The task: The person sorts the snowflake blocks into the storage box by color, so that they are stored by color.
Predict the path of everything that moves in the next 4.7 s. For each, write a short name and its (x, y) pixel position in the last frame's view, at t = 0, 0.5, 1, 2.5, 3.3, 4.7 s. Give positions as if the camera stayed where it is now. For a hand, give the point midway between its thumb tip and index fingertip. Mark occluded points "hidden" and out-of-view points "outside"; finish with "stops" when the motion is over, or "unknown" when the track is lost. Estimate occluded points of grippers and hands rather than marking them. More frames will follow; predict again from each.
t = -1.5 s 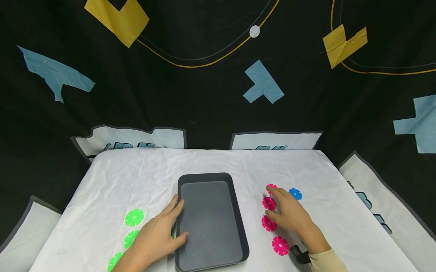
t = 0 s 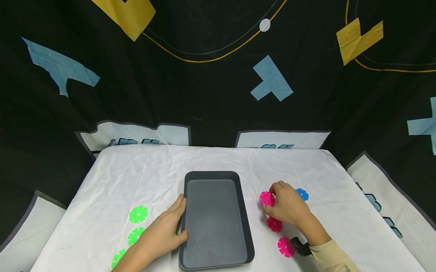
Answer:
pink snowflake block: (268, 199) (255, 193) (242, 190) (202, 189) (196, 190) (196, 191)
right hand: (262, 200) (251, 194) (238, 191) (200, 191) (197, 189) (255, 183)

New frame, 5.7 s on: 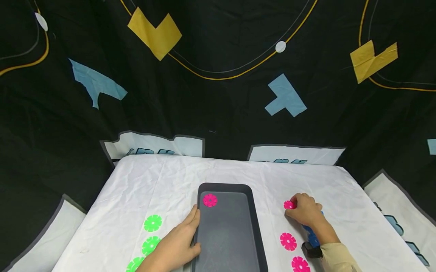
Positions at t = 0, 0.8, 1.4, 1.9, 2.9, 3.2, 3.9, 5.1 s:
pink snowflake block: (290, 206) (284, 207) (271, 202) (259, 202) (231, 203) (223, 205) (206, 216) (207, 218)
right hand: (284, 207) (277, 209) (264, 202) (251, 203) (226, 203) (217, 205) (203, 216) (237, 207)

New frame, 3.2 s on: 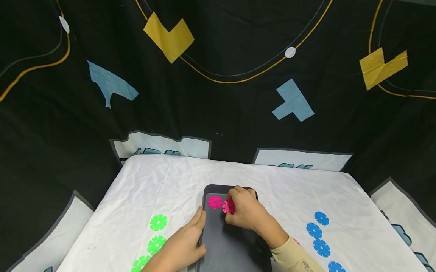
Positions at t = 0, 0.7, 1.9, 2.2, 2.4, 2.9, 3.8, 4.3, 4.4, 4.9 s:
pink snowflake block: (229, 207) (212, 217) stops
pink snowflake block: (296, 243) (296, 243) (296, 243) (296, 243) (296, 243) (296, 243) (294, 246) (293, 240) (292, 237) (283, 228)
right hand: (223, 207) (209, 217) (243, 209) (262, 214) (271, 221) (282, 244) (285, 250) (283, 240) (282, 238) (274, 228)

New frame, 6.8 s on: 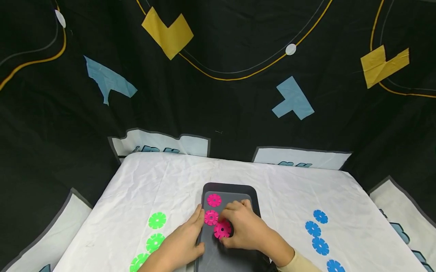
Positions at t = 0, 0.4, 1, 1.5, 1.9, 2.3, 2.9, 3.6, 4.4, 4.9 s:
pink snowflake block: (222, 230) (213, 235) stops
pink snowflake block: (304, 269) (304, 269) (304, 269) (304, 269) (304, 269) (304, 269) (303, 271) (284, 246) (255, 239) (234, 246)
right hand: (215, 231) (206, 236) (216, 232) (256, 229) (280, 247) (290, 270) outside (277, 247) (250, 240) (229, 246)

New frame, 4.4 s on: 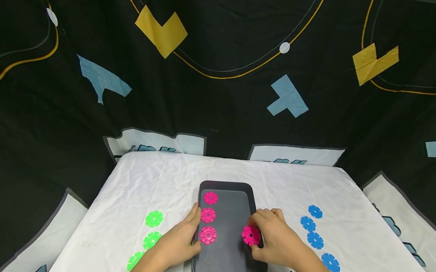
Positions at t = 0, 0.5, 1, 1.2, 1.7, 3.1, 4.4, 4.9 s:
pink snowflake block: (251, 235) (230, 242) (213, 255) (211, 259) stops
blue snowflake block: (308, 224) (308, 224) (308, 224) (308, 224) (308, 224) (308, 224) (306, 223) (296, 219)
right hand: (246, 236) (225, 243) (209, 255) (205, 256) (201, 258) (265, 222) (299, 223) (291, 219)

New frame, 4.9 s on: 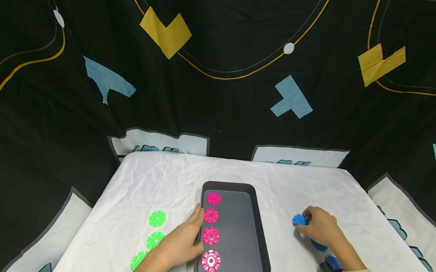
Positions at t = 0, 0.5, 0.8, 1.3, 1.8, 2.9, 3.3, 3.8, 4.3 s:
blue snowflake block: (300, 221) (282, 210) (272, 206) (251, 199) (230, 198) (226, 200) stops
right hand: (295, 221) (275, 209) (265, 206) (245, 199) (226, 199) (230, 197) (252, 201) (283, 215) (303, 231)

